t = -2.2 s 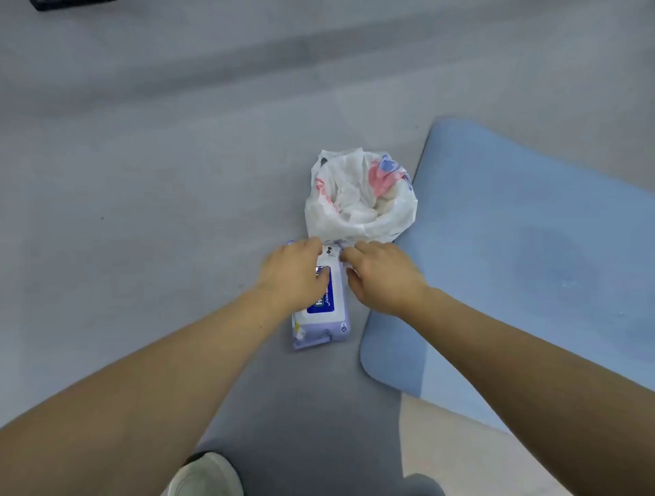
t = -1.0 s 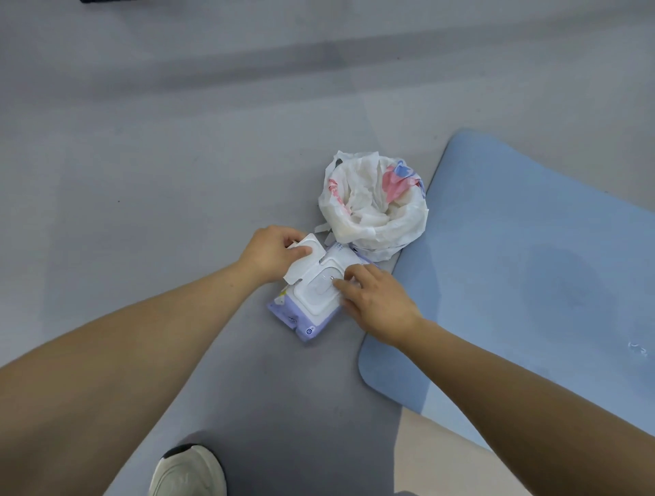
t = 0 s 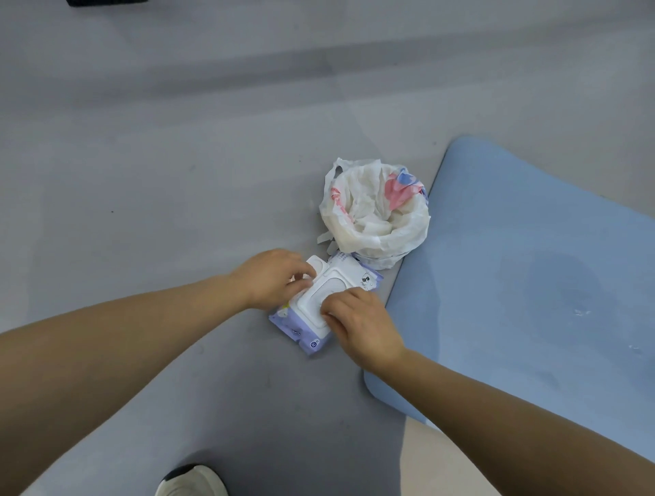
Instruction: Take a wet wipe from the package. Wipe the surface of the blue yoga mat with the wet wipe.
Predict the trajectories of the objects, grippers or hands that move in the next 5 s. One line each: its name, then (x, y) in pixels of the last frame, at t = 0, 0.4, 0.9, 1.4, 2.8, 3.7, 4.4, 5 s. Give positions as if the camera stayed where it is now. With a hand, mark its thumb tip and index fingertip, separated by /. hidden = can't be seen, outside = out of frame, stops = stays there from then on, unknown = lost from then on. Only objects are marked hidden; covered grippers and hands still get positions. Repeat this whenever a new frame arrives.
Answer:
purple and white wet wipe package: (324, 302) (325, 302) (320, 301) (322, 302) (319, 303) (405, 284) stops
white wet wipe: hidden hidden hidden hidden (331, 281) outside outside outside
left hand: (310, 281)/(313, 279) (319, 309)/(314, 275) (318, 308)/(312, 269) (317, 311)/(310, 277) (321, 311)/(317, 272) outside/(632, 166) outside outside
right hand: (329, 311)/(328, 314) (350, 343)/(330, 324) (340, 302)/(338, 303) (335, 296)/(337, 305) (346, 273)/(345, 271) outside outside outside

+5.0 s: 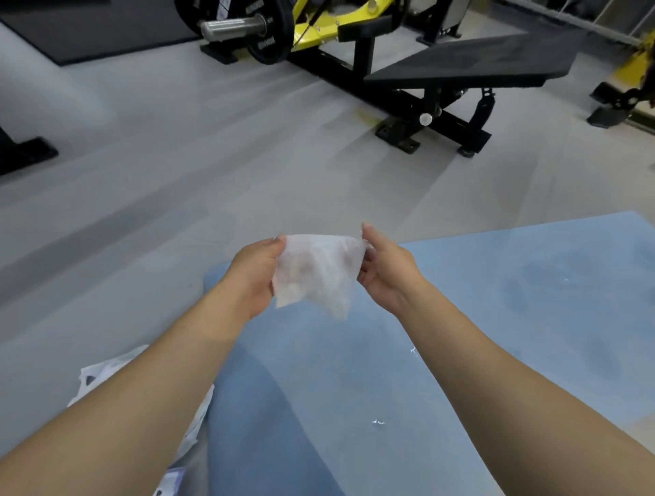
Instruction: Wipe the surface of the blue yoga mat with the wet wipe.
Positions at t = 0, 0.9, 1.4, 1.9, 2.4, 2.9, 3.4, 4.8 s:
white wet wipe: (319, 272) (323, 265) (314, 273) (314, 271) (318, 259) (312, 278) (298, 283) (257, 283)
left hand: (283, 239)/(297, 245) (300, 263)/(300, 245) (294, 260)/(298, 257) (299, 261)/(299, 254) (295, 253)/(286, 247) (277, 261)/(297, 266) (283, 291)/(281, 278) (247, 300)/(232, 277)
right hand: (360, 227)/(352, 240) (340, 256)/(342, 243) (332, 252)/(327, 253) (322, 268)/(326, 278) (323, 264)/(311, 252) (333, 261)/(310, 273) (295, 286)/(294, 284) (273, 287)/(268, 283)

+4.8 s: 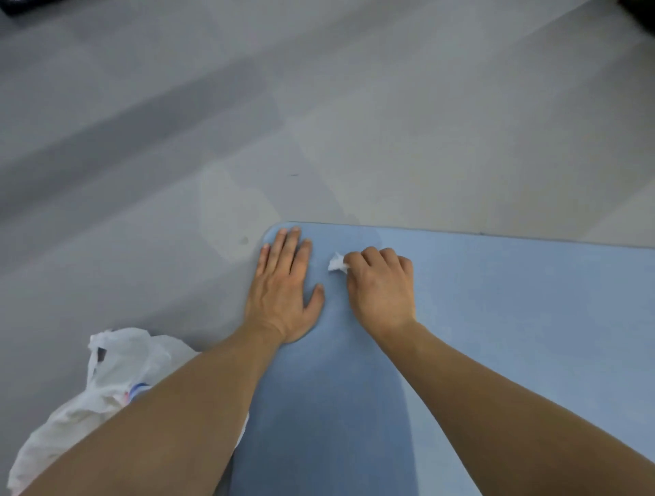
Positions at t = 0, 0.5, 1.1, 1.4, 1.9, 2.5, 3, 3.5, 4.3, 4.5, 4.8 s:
white wet wipe: (338, 264) (340, 274) (338, 274) (341, 272) (317, 231) (319, 239) (311, 239) (300, 239) (306, 263) (408, 247) (284, 265)
left hand: (318, 286)/(303, 241) (313, 285)/(302, 238) (316, 283)/(304, 241) (312, 271)/(303, 244) (300, 268)/(301, 222) (295, 273)/(302, 219) (261, 294)/(282, 225) stops
right hand: (360, 276)/(355, 269) (353, 293)/(351, 290) (351, 302)/(345, 274) (357, 292)/(348, 282) (326, 245)/(323, 247) (323, 246)/(329, 259) (321, 254)/(317, 249) (311, 262)/(307, 261) (327, 283)/(320, 273) (424, 278)/(416, 264) (291, 296)/(284, 278)

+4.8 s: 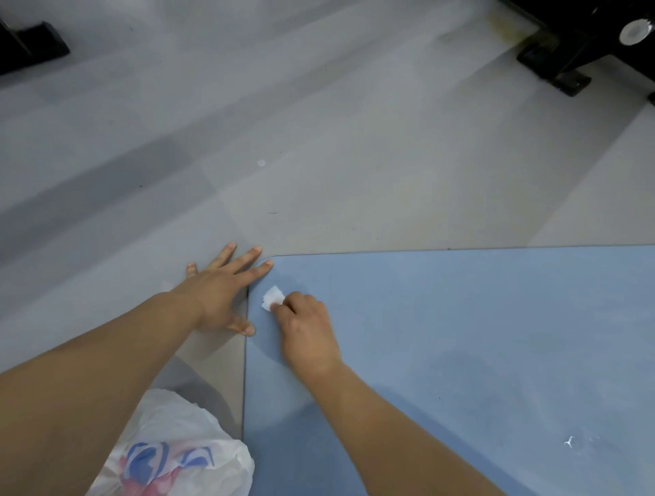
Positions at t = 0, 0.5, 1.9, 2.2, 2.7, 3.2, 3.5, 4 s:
white wet wipe: (273, 299) (450, 259) (297, 306) (444, 286) (278, 332) (440, 308) (440, 307) (271, 357)
left hand: (254, 332)/(267, 260) (253, 334)/(267, 260) (253, 335)/(267, 261) (254, 335)/(267, 261) (253, 334)/(267, 261) (249, 334)/(264, 262) (275, 335)/(282, 277) (279, 337)/(288, 274)
right hand: (284, 329)/(275, 312) (468, 285)/(459, 275) (319, 327)/(307, 318) (460, 314)/(450, 299) (290, 361)/(279, 346) (457, 334)/(443, 322) (458, 332)/(443, 321) (283, 398)/(269, 369)

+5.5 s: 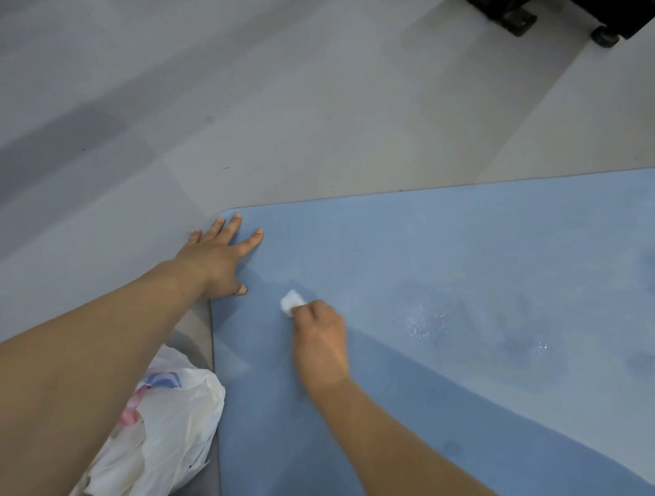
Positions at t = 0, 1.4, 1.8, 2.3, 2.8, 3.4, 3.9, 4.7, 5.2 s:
white wet wipe: (293, 303) (410, 280) (410, 282) (411, 281) (389, 289) (314, 327) (377, 310) (418, 322) (301, 390)
left hand: (246, 288)/(258, 227) (287, 304)/(256, 226) (282, 301)/(264, 235) (285, 338)/(280, 282) (265, 322)/(275, 269) (266, 324)/(278, 270) (266, 321)/(281, 280) (289, 335)/(296, 303) (280, 353)/(294, 313)
right hand: (305, 325)/(297, 313) (412, 312)/(412, 297) (418, 313)/(411, 294) (420, 307)/(412, 287) (403, 307)/(396, 293) (342, 346)/(333, 340) (394, 326)/(389, 318) (438, 334)/(436, 332) (326, 407)/(322, 408)

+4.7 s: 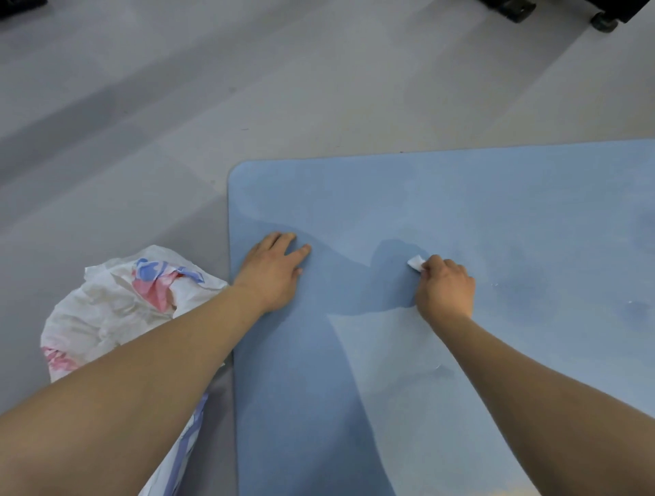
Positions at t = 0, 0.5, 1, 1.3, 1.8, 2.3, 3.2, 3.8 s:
white wet wipe: (417, 264) (308, 312) (307, 312) (308, 312) (300, 278) (256, 346) (271, 260) (257, 281)
left hand: (299, 267)/(306, 242) (291, 282)/(303, 250) (284, 292)/(290, 265) (267, 306)/(279, 273) (272, 289)/(273, 239) (259, 266)/(271, 232) (249, 253)/(264, 227) (251, 255)/(256, 212)
right hand: (434, 272)/(433, 273) (330, 329)/(326, 326) (327, 326)/(323, 323) (330, 325)/(326, 322) (322, 288)/(316, 285) (283, 347)/(274, 347) (291, 267)/(287, 266) (284, 289)/(270, 284)

